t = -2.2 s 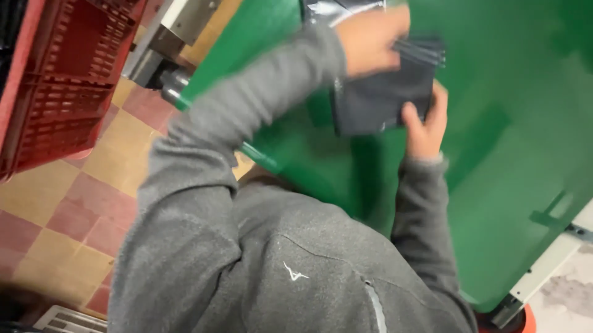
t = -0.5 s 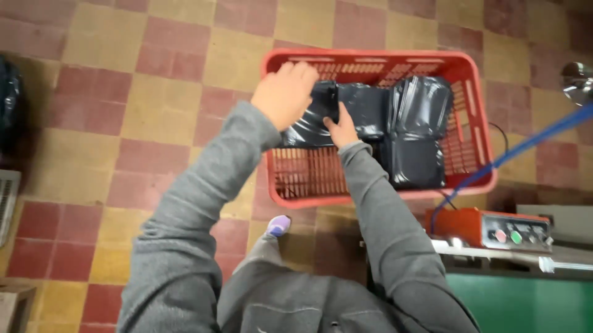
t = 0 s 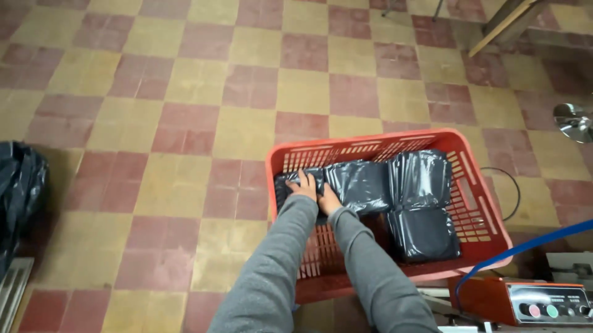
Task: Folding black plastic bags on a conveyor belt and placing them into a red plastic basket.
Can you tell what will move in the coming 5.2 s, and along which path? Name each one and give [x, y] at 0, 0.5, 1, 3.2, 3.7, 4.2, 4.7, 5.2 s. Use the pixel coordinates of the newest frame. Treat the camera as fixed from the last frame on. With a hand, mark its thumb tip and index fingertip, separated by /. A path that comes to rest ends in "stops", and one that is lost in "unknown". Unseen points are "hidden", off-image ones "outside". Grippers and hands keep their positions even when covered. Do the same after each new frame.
black plastic bag: [298, 191] [310, 198] [316, 197] hidden hidden hidden hidden hidden
left hand: [311, 190]/[310, 175] [321, 191]/[321, 179] [327, 191]/[329, 179] unknown
right hand: [312, 192]/[314, 185] [329, 199]/[330, 191] [347, 210]/[346, 187] outside outside outside outside outside

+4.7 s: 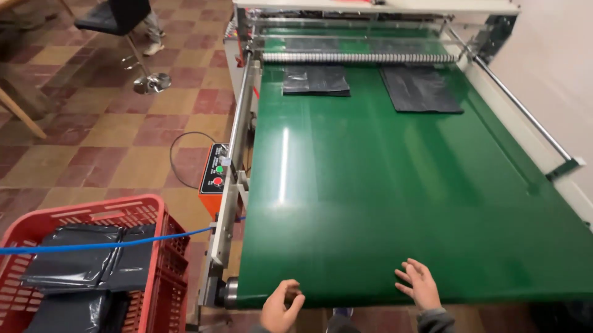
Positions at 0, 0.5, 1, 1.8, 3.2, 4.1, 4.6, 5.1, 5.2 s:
black plastic bag: [316, 80] [316, 80] [347, 198] [385, 225] [365, 214] [393, 236] [380, 243] [386, 233] [386, 233]
black plastic bag: [420, 89] [420, 89] [420, 89] [420, 89] [420, 89] [420, 89] [420, 89] [499, 243] [492, 242]
left hand: [302, 296]/[297, 283] [347, 324]/[339, 292] [383, 305]/[375, 261] [323, 312]/[329, 294] [323, 203]/[340, 210] [339, 292]/[336, 290] [344, 242]/[332, 244] [440, 321]/[461, 297] [450, 320]/[477, 308]
right hand: [412, 266]/[409, 260] [416, 286]/[411, 280] [424, 272]/[414, 275] [425, 301]/[417, 281] [372, 195]/[372, 190] [358, 291]/[352, 271] [370, 268]/[367, 270] outside/[447, 332] outside/[458, 329]

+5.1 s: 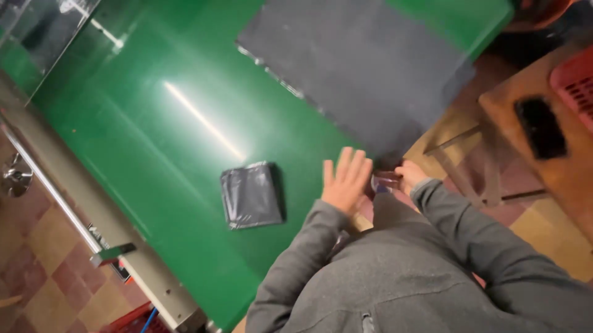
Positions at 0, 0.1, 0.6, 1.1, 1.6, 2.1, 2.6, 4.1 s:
black plastic bag: [251, 195] [251, 195] [251, 195] [251, 195] [251, 195] [251, 195] [251, 195] [285, 216]
black plastic bag: [357, 69] [352, 72] [334, 71] [312, 67] [312, 69] [330, 70] [364, 77] [279, 208]
left hand: [357, 191]/[359, 159] [366, 178]/[379, 151] [322, 144]/[326, 136] [244, 78]/[238, 80] [255, 100]/[283, 81] [306, 132]/[280, 123] [353, 113]/[352, 119] [266, 198]/[254, 201]
right hand: [390, 174]/[382, 160] [396, 169]/[388, 150] [428, 78]/[424, 51] [301, 9]/outside [311, 25]/[306, 22] [371, 76]/[365, 73] [371, 138]/[353, 130] [297, 190]/[289, 172]

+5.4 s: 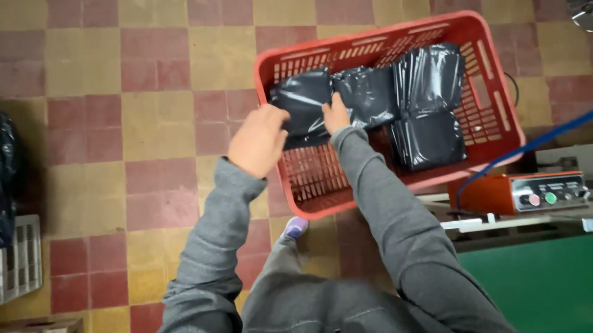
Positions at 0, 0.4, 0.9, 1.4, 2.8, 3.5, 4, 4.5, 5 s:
black plastic bag: hidden hidden outside outside outside [552, 308] [586, 322] outside outside
left hand: [282, 131]/[283, 114] [314, 162]/[319, 146] [416, 290]/[425, 284] outside [435, 308]/[443, 306] outside outside [549, 221]/[532, 242] [461, 278]/[470, 280]
right hand: [323, 103]/[329, 94] [314, 121]/[317, 102] [431, 296]/[426, 288] outside outside outside outside outside [470, 322]/[502, 319]

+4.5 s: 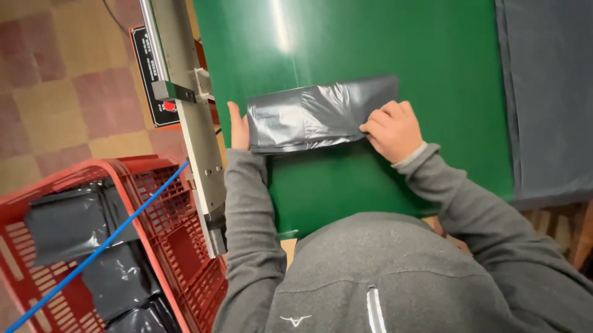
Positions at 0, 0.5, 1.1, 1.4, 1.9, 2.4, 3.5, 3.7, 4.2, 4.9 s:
black plastic bag: [322, 115] [348, 138] [355, 147] [376, 150] [360, 146] stops
black plastic bag: [551, 97] [551, 97] [551, 97] [551, 97] [549, 90] [532, 82] [532, 117] [544, 122] [591, 142] [573, 155]
left hand: [230, 104]/[266, 99] [298, 180]/[298, 173] [324, 140]/[310, 144] [368, 150]/[354, 135] [496, 192]/[518, 184] [466, 84]/[464, 78] [412, 86]/[458, 82] [406, 108]/[432, 103] [481, 180]/[476, 174] [540, 128]/[522, 121]
right hand: [366, 129]/[365, 126] [331, 186]/[320, 162] [368, 155]/[362, 157] [435, 211]/[420, 212] [516, 207]/[519, 185] outside [586, 91]/[591, 82] [582, 145]/[581, 138] [517, 185]/[511, 166] [564, 169]/[564, 163]

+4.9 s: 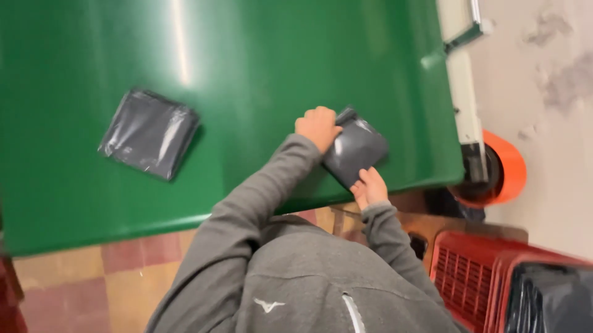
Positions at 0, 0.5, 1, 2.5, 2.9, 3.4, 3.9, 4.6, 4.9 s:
black plastic bag: [149, 134] [149, 134] [201, 147] hidden hidden hidden hidden hidden hidden
black plastic bag: [354, 148] [204, 150] [193, 144] outside outside stops
black plastic bag: hidden hidden hidden hidden hidden outside outside [137, 190] [174, 160]
left hand: [343, 130]/[333, 123] [204, 128]/[191, 122] [195, 119]/[178, 110] outside outside [158, 288]/[160, 278] [163, 246]/[143, 227] [138, 255]/[136, 245] [124, 152]/[132, 149]
right hand: [364, 174]/[364, 169] [257, 144]/[262, 123] [235, 140]/[246, 115] [1, 328]/outside outside [235, 229]/[230, 221] [240, 240]/[248, 223] [249, 240]/[248, 230] [268, 163]/[270, 155]

